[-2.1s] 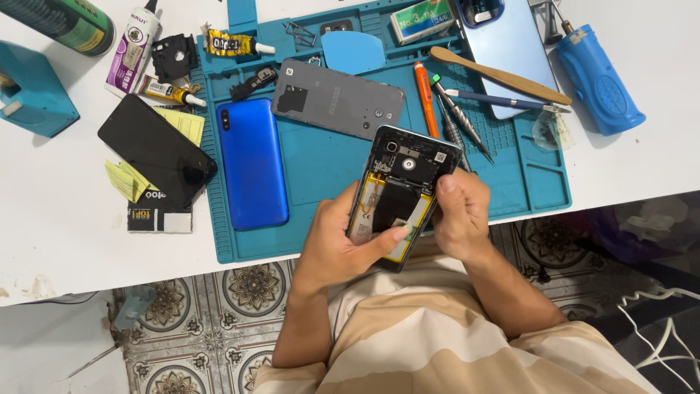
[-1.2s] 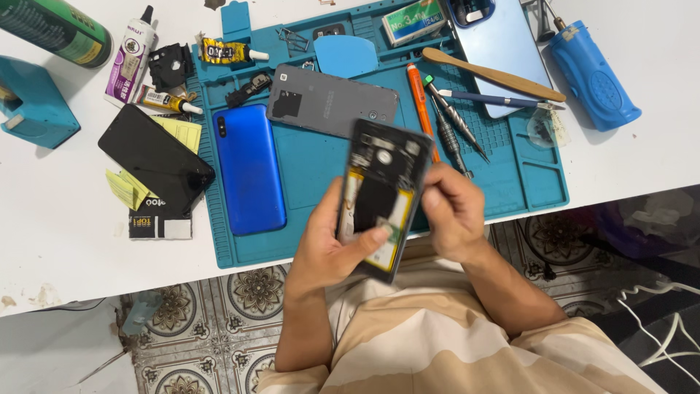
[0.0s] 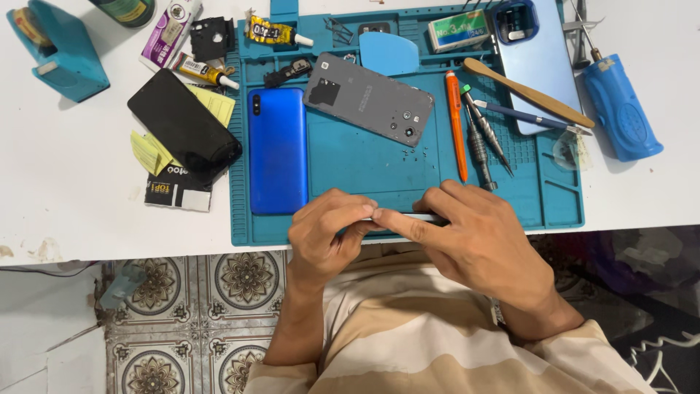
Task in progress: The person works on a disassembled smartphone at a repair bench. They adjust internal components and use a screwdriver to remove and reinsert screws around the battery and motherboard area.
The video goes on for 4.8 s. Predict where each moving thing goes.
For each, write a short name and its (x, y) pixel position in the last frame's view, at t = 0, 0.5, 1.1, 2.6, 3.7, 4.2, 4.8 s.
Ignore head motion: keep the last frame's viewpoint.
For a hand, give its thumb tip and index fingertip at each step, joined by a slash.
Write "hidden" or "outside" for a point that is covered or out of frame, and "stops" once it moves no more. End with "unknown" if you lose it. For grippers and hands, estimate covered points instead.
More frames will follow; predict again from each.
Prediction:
opened smartphone with exposed battery: (399, 217) (394, 213) (386, 208) (389, 203) stops
dark gray precision screwdriver: (478, 149) (478, 149) (478, 149) (478, 149) (478, 149) (496, 152) (543, 181)
left hand: (376, 208)/(366, 203) (379, 211)/(358, 198) (367, 221)/(343, 179) (392, 245)/(379, 173) (411, 239)/(394, 177) (417, 234)/(394, 174) (418, 240)/(396, 174)
right hand: (416, 229)/(377, 213) (414, 227)/(381, 212) (408, 239)/(412, 168) (447, 240)/(456, 173) (502, 171)/(513, 149) (490, 191)/(507, 175) (523, 178)/(551, 147)

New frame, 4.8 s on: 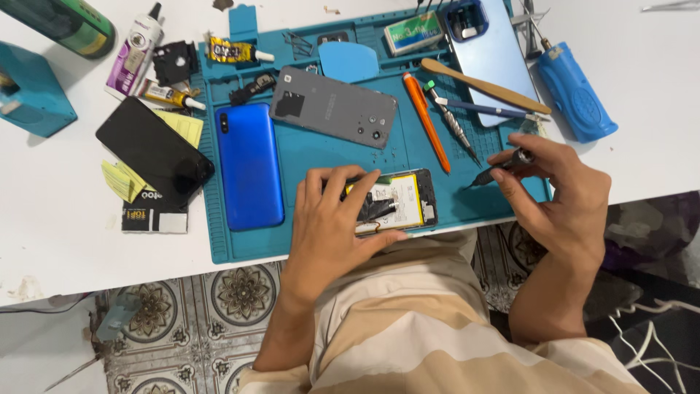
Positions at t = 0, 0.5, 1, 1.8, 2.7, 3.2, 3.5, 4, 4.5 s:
dark gray precision screwdriver: (498, 170) (457, 157) (460, 151) (471, 142) (473, 142) (471, 146) (453, 157) (446, 155) (446, 159)
left hand: (402, 238)/(374, 176) (387, 237)/(372, 177) (390, 233)/(372, 174) (426, 219)/(406, 170) (427, 219)/(406, 173) (427, 220)/(407, 175) (425, 220)/(408, 171) (423, 211)/(373, 154) (421, 211)/(378, 161)
right hand: (496, 167)/(517, 134) (456, 165)/(499, 145) (464, 153)/(509, 139) (474, 134)/(514, 127) (474, 136)/(514, 129) (468, 148)/(509, 136) (443, 172)/(476, 150) (429, 170)/(463, 145) (443, 183)/(463, 151)

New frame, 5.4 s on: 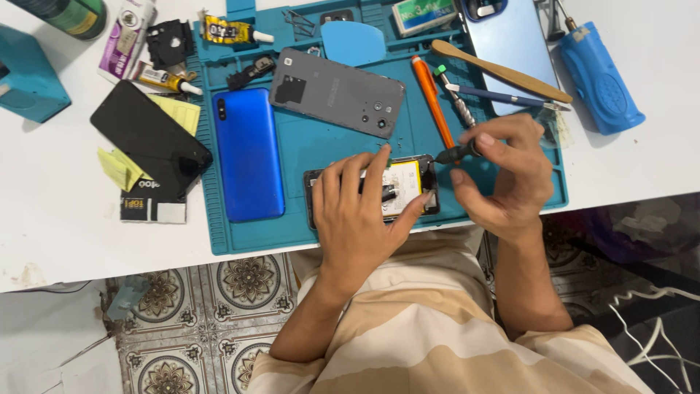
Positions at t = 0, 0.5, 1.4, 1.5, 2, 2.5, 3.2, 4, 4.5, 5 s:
dark gray precision screwdriver: (456, 153) (467, 152) (454, 159) (450, 160) (443, 157) (447, 171) stops
left hand: (428, 199)/(384, 149) (434, 193)/(395, 150) (428, 191)/(356, 134) (427, 189)/(361, 134) (421, 188)/(381, 145) (390, 179)/(386, 164) (392, 180)/(385, 174) (388, 180)/(380, 176) (388, 181)/(382, 176) (387, 187)/(386, 180)
right hand: (453, 167)/(482, 137) (463, 161)/(495, 136) (449, 161)/(468, 138) (442, 164)/(454, 143) (440, 158)/(450, 133) (449, 170)/(464, 149) (449, 169)/(464, 152) (444, 173)/(454, 157) (442, 170)/(453, 155) (439, 181)/(482, 140)

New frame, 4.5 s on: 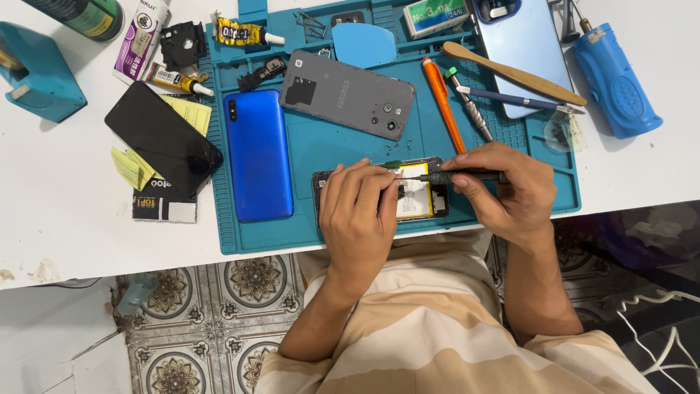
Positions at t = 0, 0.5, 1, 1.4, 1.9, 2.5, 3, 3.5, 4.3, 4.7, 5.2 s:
dark gray precision screwdriver: (452, 177) (453, 178) (445, 185) (462, 191) (487, 192) (470, 174) (460, 175) (457, 172) (483, 161) (466, 147) (467, 147)
left hand: (396, 183)/(391, 178) (395, 188)/(394, 182) (400, 192)/(399, 183) (435, 221)/(417, 179) (430, 224)/(413, 166) (425, 207)/(393, 159) (426, 208)/(395, 158) (423, 209)/(394, 157) (439, 227)/(408, 189) stops
right hand: (451, 172)/(462, 158) (447, 183)/(492, 143) (435, 199)/(478, 173) (454, 199)/(507, 184) (473, 193)/(530, 174) (458, 183)/(497, 162) (452, 185)/(479, 165) (450, 192)/(473, 164) (490, 171)/(533, 163) (479, 159)/(510, 157) (479, 157)/(509, 154)

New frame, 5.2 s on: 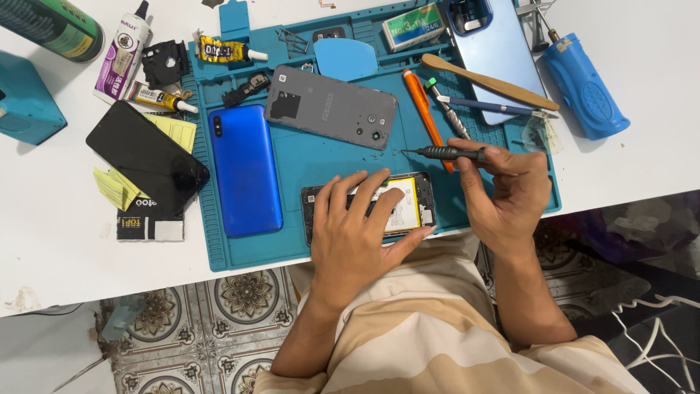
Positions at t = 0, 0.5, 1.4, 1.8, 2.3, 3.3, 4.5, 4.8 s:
dark gray precision screwdriver: (451, 153) (455, 187) (454, 191) (431, 211) (434, 217) (459, 177) (441, 172) (442, 171)
left hand: (427, 228)/(397, 194) (409, 208)/(385, 180) (404, 209)/(392, 203) (400, 211)/(392, 203) (396, 211)/(388, 205) (416, 222)/(398, 202) stops
right hand: (463, 162)/(491, 158) (479, 186)/(513, 169) (477, 188)/(507, 173) (428, 219)/(450, 203) (428, 224)/(457, 212) (452, 187)/(495, 162) (430, 184)/(463, 152) (441, 187)/(468, 153)

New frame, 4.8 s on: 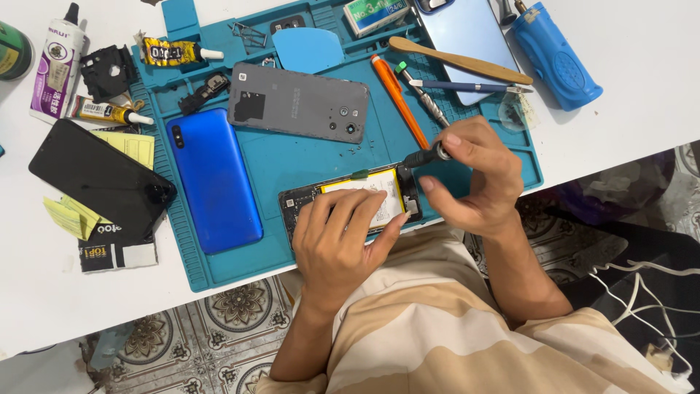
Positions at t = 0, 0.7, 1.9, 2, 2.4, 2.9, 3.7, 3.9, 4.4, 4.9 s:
dark gray precision screwdriver: (423, 158) (423, 160) (415, 150) (415, 146) (416, 145) (427, 172) (426, 174) stops
left hand: (401, 213)/(380, 195) (398, 211)/(380, 194) (398, 210)/(382, 194) (398, 209)/(381, 193) (396, 208)/(379, 191) (383, 200)/(369, 189) (374, 201)/(368, 195) stops
right hand: (423, 173)/(448, 137) (428, 169)/(448, 143) (420, 161)/(450, 140) (420, 159)/(452, 137) (420, 155)/(451, 135) (436, 176)/(473, 123) (431, 179)/(471, 130) (432, 177)/(471, 131) (432, 178)/(468, 134) (431, 181)/(454, 147)

